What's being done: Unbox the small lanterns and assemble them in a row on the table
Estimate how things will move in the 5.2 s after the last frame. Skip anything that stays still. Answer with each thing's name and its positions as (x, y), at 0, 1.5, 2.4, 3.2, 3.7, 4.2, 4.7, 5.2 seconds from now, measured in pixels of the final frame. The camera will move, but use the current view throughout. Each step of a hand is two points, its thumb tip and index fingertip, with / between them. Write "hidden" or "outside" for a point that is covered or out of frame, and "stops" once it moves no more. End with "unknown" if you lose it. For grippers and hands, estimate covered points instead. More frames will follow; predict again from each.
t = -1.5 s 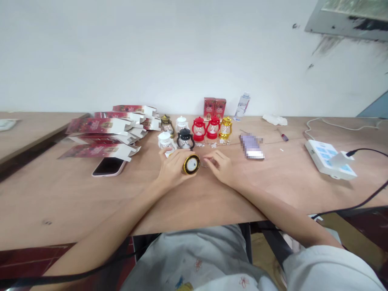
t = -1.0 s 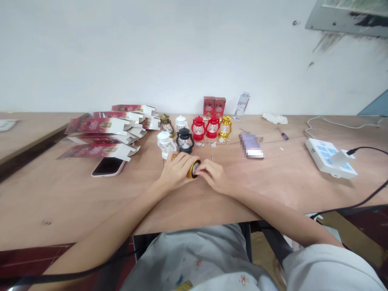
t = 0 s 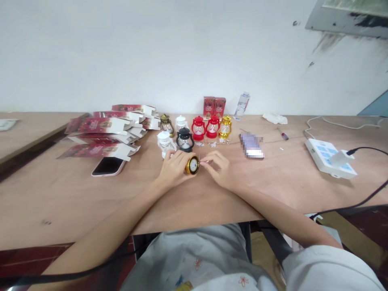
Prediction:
gold mini lantern: (190, 165) (189, 162) (182, 156) (192, 167) stops
left hand: (194, 166)/(195, 158) (197, 166)/(193, 155) (190, 158)/(185, 148) (198, 169)/(199, 160) stops
right hand: (203, 162)/(201, 163) (195, 172)/(196, 173) (200, 166)/(204, 165) (196, 171)/(196, 171) (197, 171)/(197, 172) (196, 172)/(197, 174) (198, 172)/(197, 174) (198, 171)/(195, 170)

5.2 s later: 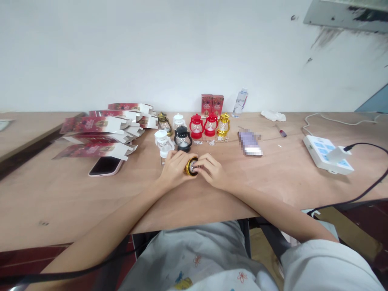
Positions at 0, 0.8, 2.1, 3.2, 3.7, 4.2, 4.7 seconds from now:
gold mini lantern: (190, 166) (191, 166) (181, 156) (173, 159) (171, 160) (180, 158) (197, 143)
left hand: (197, 168)/(197, 159) (198, 169)/(198, 159) (189, 158)/(195, 150) (184, 158)/(194, 150) (187, 159)/(195, 151) (198, 167)/(208, 169) (209, 189)/(213, 183)
right hand: (196, 169)/(193, 168) (198, 167)/(196, 170) (199, 163)/(200, 168) (203, 154)/(200, 159) (199, 158)/(201, 161) (185, 148)/(185, 144) (201, 140)/(205, 130)

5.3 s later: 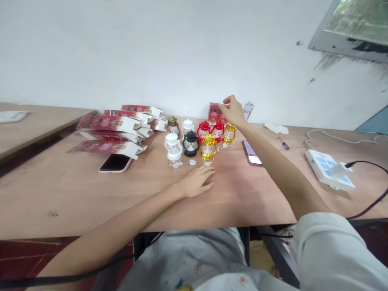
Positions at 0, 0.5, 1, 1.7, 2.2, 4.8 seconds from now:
red cardboard lantern box: (215, 112) (213, 113) (215, 93) (197, 152) (197, 152) (201, 155)
left hand: (213, 185)/(217, 173) (212, 186)/(216, 182) (207, 175)/(213, 170) (189, 150)/(185, 147) (187, 151)/(182, 144) (127, 177)/(142, 167)
right hand: (219, 107)/(221, 103) (212, 115)/(212, 103) (213, 100)/(225, 90) (222, 150)/(213, 149) (216, 157)/(214, 147) (219, 160)/(222, 151)

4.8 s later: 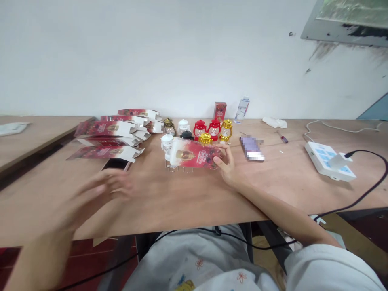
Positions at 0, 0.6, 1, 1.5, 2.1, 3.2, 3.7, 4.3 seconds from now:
red cardboard lantern box: (195, 154) (193, 149) (191, 154) (184, 153) (185, 153) (187, 150) (185, 148) (179, 146)
left hand: (122, 181)/(137, 170) (185, 155)/(176, 140) (184, 159)/(174, 146) (172, 149)/(172, 147) (174, 149)/(174, 148) (176, 152)/(174, 146) (174, 151)/(170, 144) (168, 145)/(171, 143)
right hand: (213, 159)/(217, 149) (215, 158)/(217, 148) (207, 165)/(214, 155) (211, 165)/(212, 158) (208, 165)/(212, 159) (207, 158)/(207, 158) (220, 144)/(218, 146) (213, 156)/(211, 154)

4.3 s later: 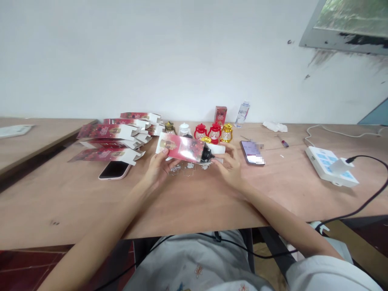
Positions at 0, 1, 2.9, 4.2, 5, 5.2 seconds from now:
red cardboard lantern box: (181, 149) (184, 149) hidden (177, 158) (173, 158) (172, 156)
black mini lantern: (207, 153) (210, 151) (229, 153) (225, 152) stops
right hand: (214, 159)/(212, 158) (221, 155)/(218, 155) (236, 139)/(236, 141) (195, 180)/(203, 171) (203, 180)/(197, 175) (203, 181)/(194, 173)

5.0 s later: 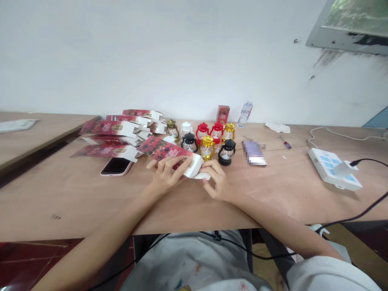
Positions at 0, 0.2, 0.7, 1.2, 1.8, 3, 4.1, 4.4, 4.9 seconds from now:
red cardboard lantern box: (175, 156) (173, 154) (176, 160) (174, 160) (176, 159) (175, 160) (185, 169) (125, 118) (115, 127)
left hand: (190, 170)/(191, 158) (186, 166)/(190, 159) (183, 170)/(183, 165) (178, 167)/(186, 163) (183, 170)/(188, 168) (181, 168)/(184, 167) (178, 172)/(188, 166) (121, 122)/(122, 113) (112, 136)/(120, 125)
right hand: (204, 180)/(198, 174) (204, 180)/(195, 172) (203, 184)/(198, 182) (204, 180)/(204, 167) (202, 187)/(204, 161) (197, 192)/(196, 167) (206, 178)/(200, 172) (220, 158)/(217, 147) (222, 154)/(220, 144)

